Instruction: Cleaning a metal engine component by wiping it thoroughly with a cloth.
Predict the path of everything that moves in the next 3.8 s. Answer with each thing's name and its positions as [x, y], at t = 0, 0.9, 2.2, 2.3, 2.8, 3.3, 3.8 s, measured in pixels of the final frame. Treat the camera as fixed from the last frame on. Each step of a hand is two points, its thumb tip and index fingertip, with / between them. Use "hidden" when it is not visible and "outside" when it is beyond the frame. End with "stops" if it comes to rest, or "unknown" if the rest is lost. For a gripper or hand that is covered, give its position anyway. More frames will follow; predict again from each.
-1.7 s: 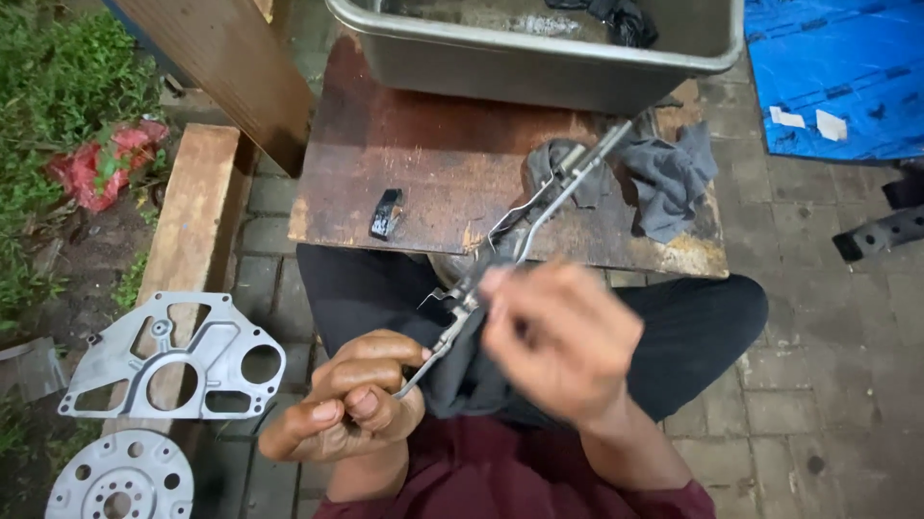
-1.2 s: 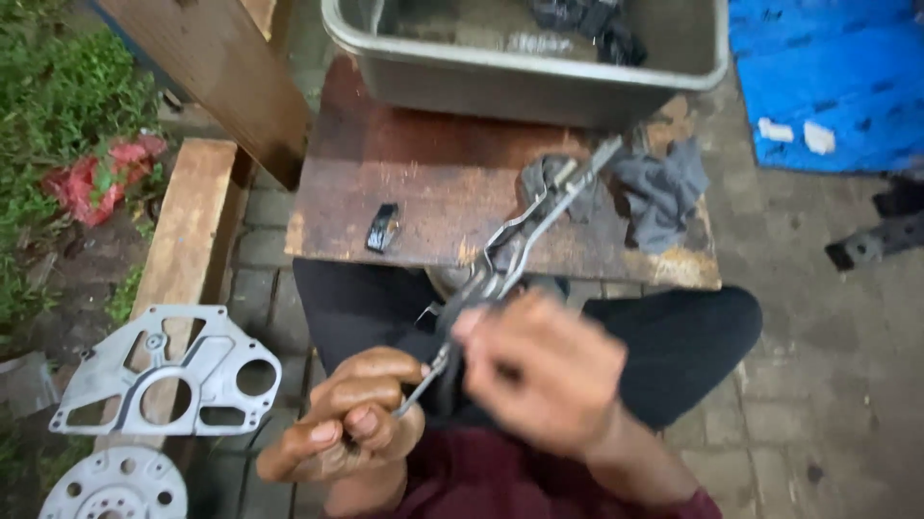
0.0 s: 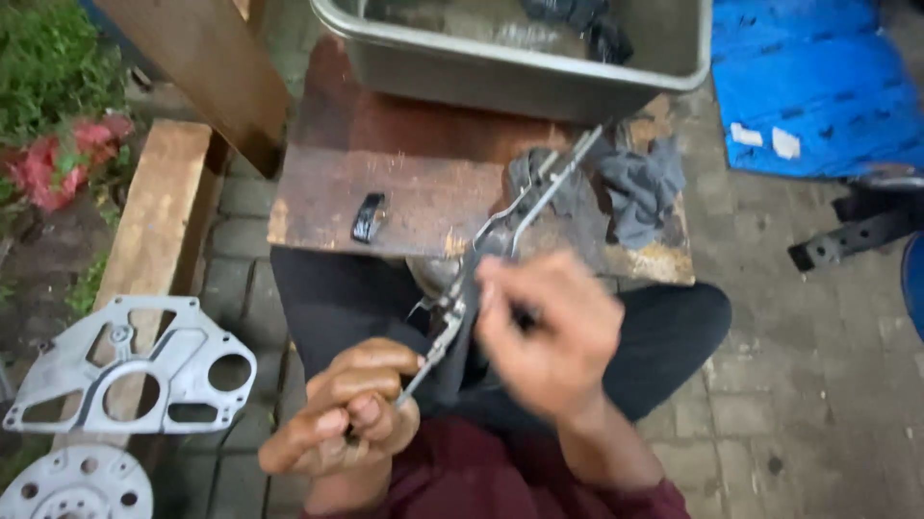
silver stamped metal engine bracket: [485, 259] [484, 266] [372, 239] stops
dark grey wiping cloth: [469, 317] [446, 336] [438, 240] [455, 216] [436, 258] [537, 269] [439, 208]
left hand: [373, 404]/[326, 422] [361, 402]/[313, 421] [177, 290]/[175, 281] [177, 299]/[174, 289] [185, 310]/[185, 304] [190, 316]/[186, 311] [196, 326]/[198, 305]
right hand: [475, 306]/[476, 296] [462, 314]/[462, 312] [466, 225]/[455, 212] [457, 210]/[447, 198] [456, 245]/[433, 235] [524, 282]/[491, 274] [474, 197]/[467, 167]

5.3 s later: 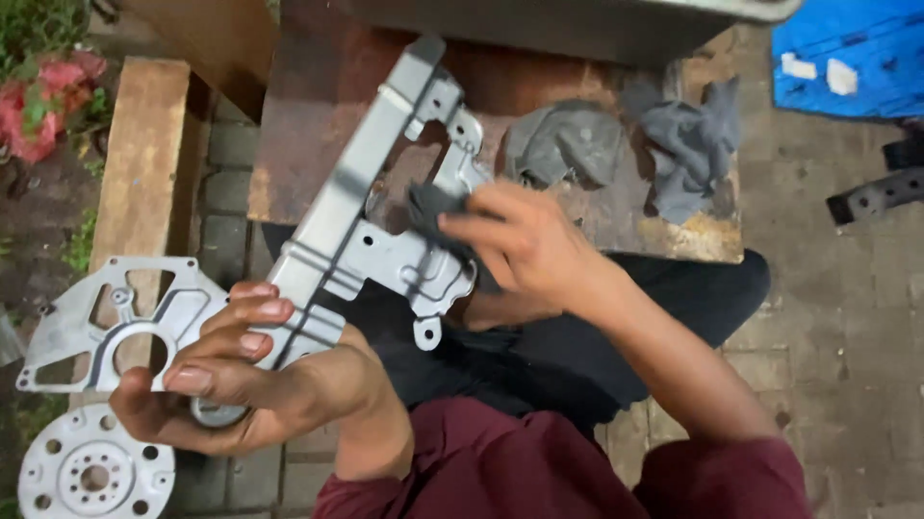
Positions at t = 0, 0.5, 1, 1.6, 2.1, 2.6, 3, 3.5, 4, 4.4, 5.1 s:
silver stamped metal engine bracket: [372, 234] [378, 237] [373, 229] [368, 232] [360, 230] [358, 231] [355, 224] [357, 221] [365, 224] [359, 233] [353, 228]
dark grey wiping cloth: [436, 216] [462, 205] [460, 190] [499, 205] [539, 161] [441, 240] [408, 211] [450, 235] [431, 188] [461, 152] [423, 135]
left hand: [172, 375]/[107, 366] [178, 367]/[136, 345] [174, 366]/[124, 352] [171, 371]/[116, 355] [138, 325]/[110, 297] [143, 337]/[101, 313] [128, 336]/[81, 307] [124, 325]/[70, 301] [153, 345]/[80, 322] [164, 373]/[82, 355] [154, 368]/[74, 350]
right hand: [475, 237]/[447, 227] [483, 203]/[445, 192] [477, 190]/[462, 184] [511, 193]/[493, 189] [563, 158]/[569, 92] [483, 263]/[449, 244] [444, 227]/[421, 216] [466, 241]/[442, 230] [452, 199]/[430, 180] [497, 163]/[494, 123] [447, 156]/[453, 135]

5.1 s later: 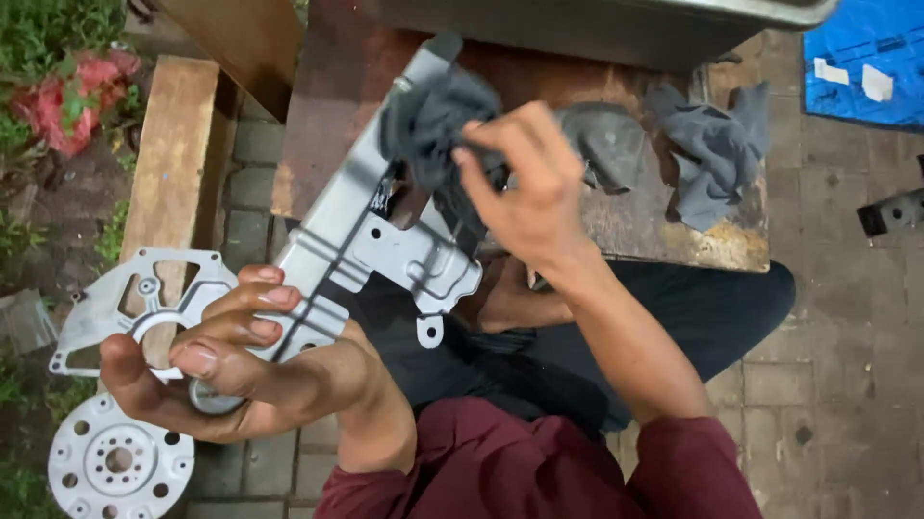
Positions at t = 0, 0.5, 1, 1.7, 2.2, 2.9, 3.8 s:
silver stamped metal engine bracket: [374, 228] [387, 238] [383, 237] [394, 237] [379, 246] [333, 229] [247, 156]
dark grey wiping cloth: [445, 137] [447, 213] [439, 179] [372, 218] [405, 227] [709, 161] [672, 197]
left hand: [179, 359]/[105, 339] [189, 361]/[116, 335] [179, 340]/[110, 314] [184, 368]/[115, 334] [186, 369]/[117, 353] [45, 280]/[44, 219] [162, 189]/[118, 144]
right hand: [469, 159]/[476, 139] [465, 250]/[458, 224] [443, 227]/[443, 200] [414, 294]/[394, 278] [442, 280]/[421, 262] [715, 175]/[729, 146] [748, 179]/[745, 155]

